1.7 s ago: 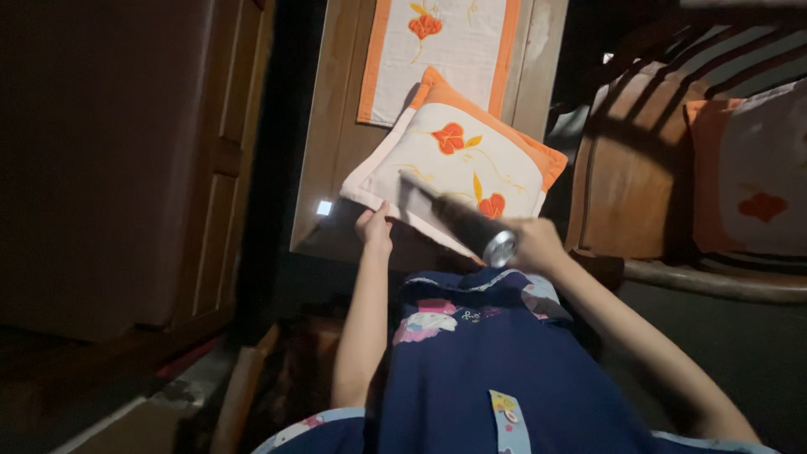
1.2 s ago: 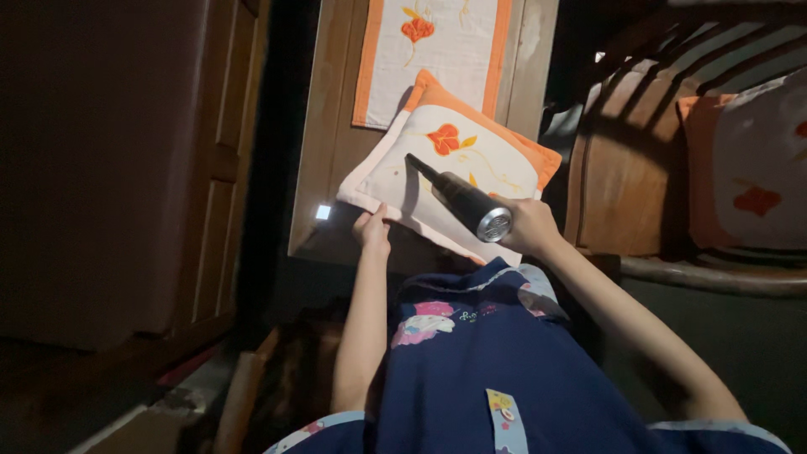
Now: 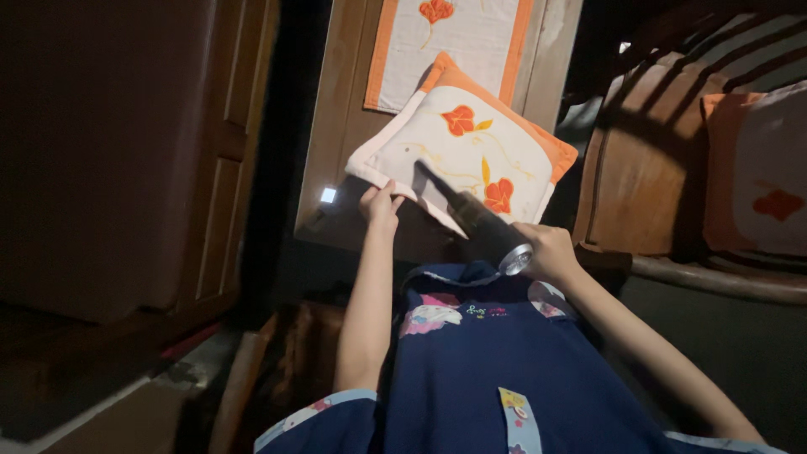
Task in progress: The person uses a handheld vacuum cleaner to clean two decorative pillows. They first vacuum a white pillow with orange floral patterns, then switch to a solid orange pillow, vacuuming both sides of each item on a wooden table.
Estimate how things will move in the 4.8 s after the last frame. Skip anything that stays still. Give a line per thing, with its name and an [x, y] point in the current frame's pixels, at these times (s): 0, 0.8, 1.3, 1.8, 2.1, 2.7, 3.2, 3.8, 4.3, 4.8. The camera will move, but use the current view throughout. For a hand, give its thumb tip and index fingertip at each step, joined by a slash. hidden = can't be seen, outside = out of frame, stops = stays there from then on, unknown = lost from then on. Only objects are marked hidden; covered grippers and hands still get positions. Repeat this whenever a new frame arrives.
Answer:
black handheld vacuum cleaner: [482, 226] [493, 227] [508, 230] [517, 210] [502, 231] [495, 219] [504, 190] [509, 226] [507, 229] [521, 233]
white floral pillow with orange trim: [464, 155] [466, 160] [473, 171] [466, 166] [461, 151] [449, 164] [447, 165] [444, 167] stops
left hand: [392, 181]/[390, 177] [389, 184]/[387, 183] [387, 214]/[385, 211] [404, 218]/[417, 221] [418, 200]/[433, 210] [403, 202]/[421, 209] [402, 198]/[417, 198] [395, 195]/[410, 198] [390, 197]/[407, 202] [388, 200]/[405, 206]
right hand: [508, 258]/[508, 231] [515, 257]/[515, 227] [531, 260]/[530, 232] [536, 245]/[542, 221] [539, 258]/[527, 228] [546, 236]/[521, 205] [538, 209]/[531, 188] [548, 246]/[530, 218] [547, 255]/[529, 223] [560, 260]/[543, 227]

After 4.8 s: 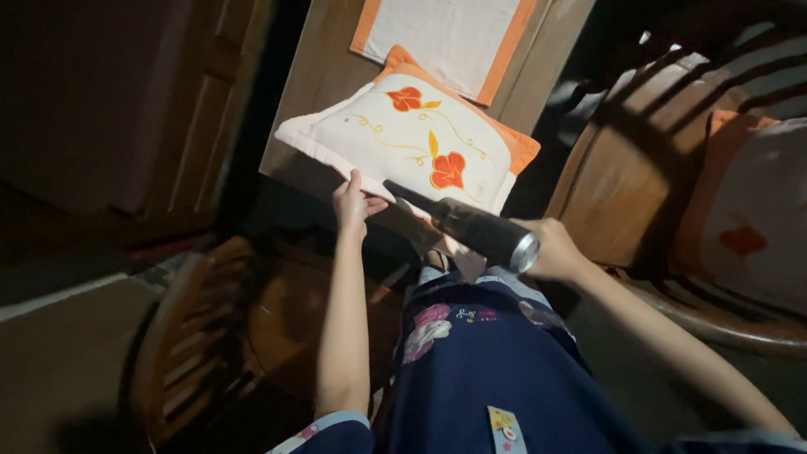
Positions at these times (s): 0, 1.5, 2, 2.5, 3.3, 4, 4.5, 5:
black handheld vacuum cleaner: [478, 230] [485, 226] [496, 213] [489, 234] [515, 217] [508, 241] [516, 228] [515, 244]
left hand: [354, 170]/[372, 178] [370, 174]/[364, 191] [394, 205]/[388, 195] [389, 202]/[384, 192] [386, 198]/[384, 186] [400, 190]/[400, 194] [402, 199]/[407, 202] [396, 203]/[400, 211]
right hand: [509, 264]/[501, 228] [514, 257]/[506, 227] [516, 246]/[513, 215] [514, 274]/[511, 239] [531, 258]/[533, 228] [530, 276]/[529, 248] [535, 267]/[535, 236] [536, 280]/[535, 244]

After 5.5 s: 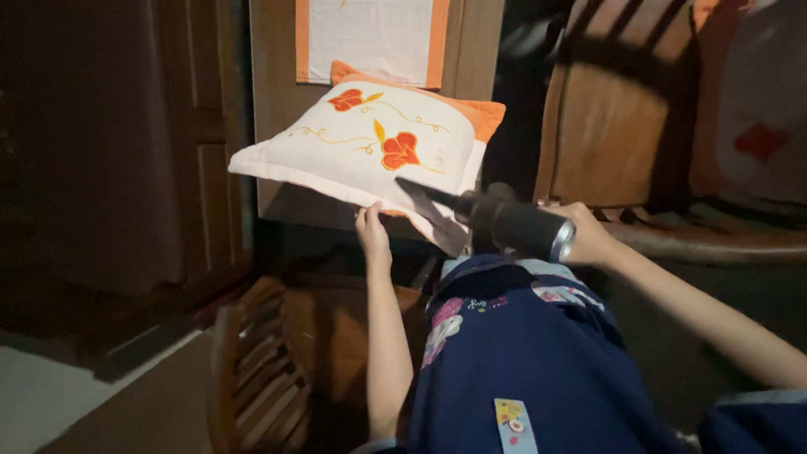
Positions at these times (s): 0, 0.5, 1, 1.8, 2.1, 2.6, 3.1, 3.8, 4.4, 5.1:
black handheld vacuum cleaner: [511, 222] [511, 213] [524, 188] [531, 212] [512, 207] [516, 144] [513, 144] [530, 112] [514, 195] [496, 219]
white floral pillow with orange trim: [373, 144] [375, 143] [394, 142] [389, 149] [391, 145] [396, 143] [397, 143] [384, 144] [370, 136] [363, 137]
left hand: [375, 204]/[383, 209] [378, 201]/[386, 205] [410, 210]/[410, 207] [407, 204]/[406, 203] [407, 200]/[408, 195] [410, 192]/[412, 187] [418, 195]/[414, 186] [422, 216]/[425, 198] [395, 202]/[400, 189] [376, 204]/[381, 191]
right hand: [537, 247]/[528, 215] [534, 242]/[533, 222] [548, 223]/[559, 203] [574, 224]/[552, 200] [559, 218]/[533, 195] [530, 181]/[529, 167] [516, 167]/[504, 179] [544, 157]/[534, 147] [542, 228]/[533, 208] [524, 249]/[517, 230]

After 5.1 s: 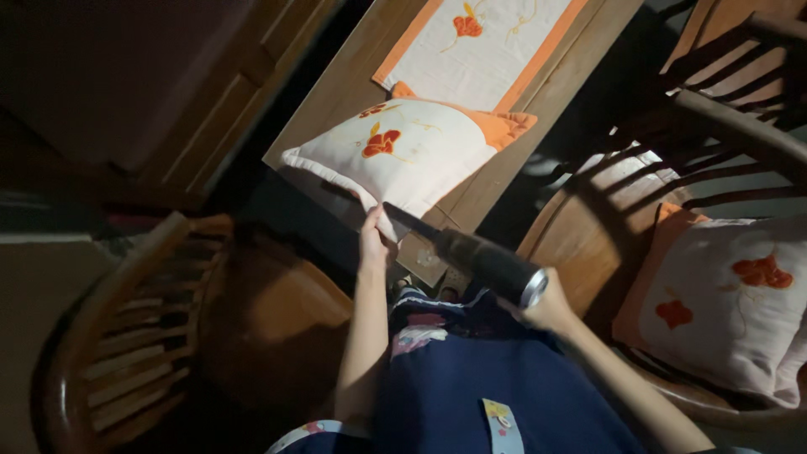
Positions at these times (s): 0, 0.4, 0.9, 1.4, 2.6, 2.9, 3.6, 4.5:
black handheld vacuum cleaner: [484, 262] [480, 263] [498, 237] [494, 243] [501, 200] [495, 198] [481, 241] [521, 215]
white floral pillow with orange trim: [400, 148] [396, 146] [405, 145] [409, 149] [408, 151] [404, 151] [406, 159] [395, 164]
left hand: [379, 206]/[388, 199] [375, 202]/[382, 195] [390, 200]/[402, 190] [408, 209]/[415, 210] [417, 210]/[422, 219] [412, 213]/[418, 210] [409, 217]/[413, 213] [391, 237]/[396, 227]
right hand: [496, 297]/[496, 280] [497, 303]/[501, 283] [507, 272]/[512, 253] [521, 276]/[527, 263] [514, 235]/[526, 225] [513, 235]/[520, 217] [514, 269]/[509, 247] [528, 240]/[537, 237]

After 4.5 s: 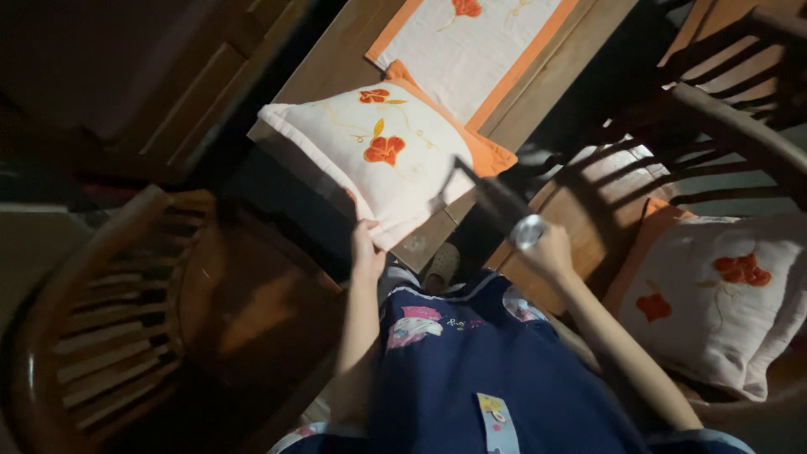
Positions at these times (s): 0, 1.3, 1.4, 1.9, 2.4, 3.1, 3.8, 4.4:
black handheld vacuum cleaner: [506, 211] [387, 204] [354, 209] [274, 238] [265, 228] [273, 245] [449, 233] [776, 383]
white floral pillow with orange trim: [383, 149] [87, 301] [35, 307] outside [59, 306] [50, 349] hidden hidden
floral pillow with solid orange back: [704, 295] [704, 295] [704, 295] [704, 295] [704, 295] [704, 295] [704, 295] outside
left hand: [374, 223]/[380, 213] [100, 276]/[100, 284] [57, 281]/[55, 290] [98, 309]/[96, 300] [108, 293]/[106, 305] [92, 337]/[71, 340] [232, 243]/[214, 226] [692, 268]/[662, 262]
right hand: [510, 236]/[519, 234] [391, 230]/[395, 226] [360, 238]/[364, 233] [277, 266]/[280, 260] [274, 257]/[275, 255] [283, 276]/[286, 266] [432, 276]/[438, 265] [711, 386]/[732, 379]

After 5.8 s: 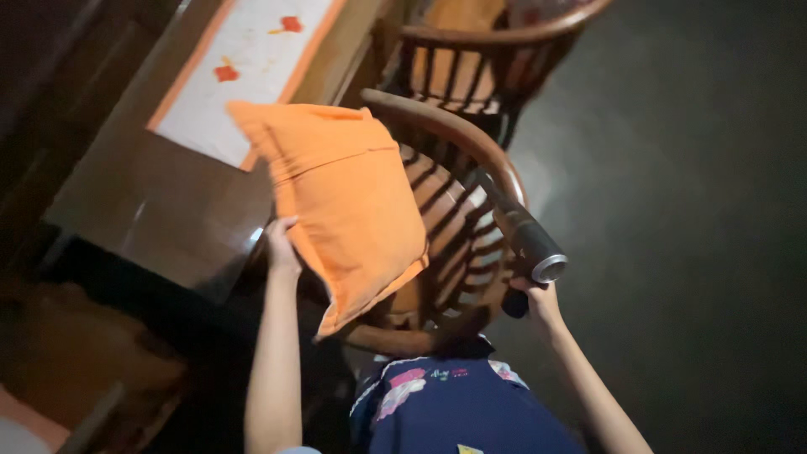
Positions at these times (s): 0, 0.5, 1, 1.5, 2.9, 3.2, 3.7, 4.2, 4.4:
black handheld vacuum cleaner: [527, 238] [363, 169] [317, 147] [321, 79] [252, 161] [179, 167] [150, 184] [164, 121] [175, 106]
floral pillow with solid orange back: [344, 208] [200, 193] [147, 188] [194, 151] [142, 180] [134, 180] [113, 160] [57, 134] [113, 174]
left hand: [292, 221]/[298, 217] [120, 242]/[137, 229] [65, 199]/[83, 188] [144, 207]/[137, 190] [110, 200]/[110, 206] [110, 220]/[121, 229] [95, 177]/[121, 183] [54, 113]/[76, 121] [119, 155]/[127, 163]
right hand: [514, 283]/[518, 260] [351, 183]/[345, 187] [301, 176]/[298, 173] [306, 115]/[303, 102] [243, 196]/[248, 189] [173, 198]/[179, 192] [162, 211]/[165, 194] [176, 148]/[174, 132] [192, 139]/[186, 119]

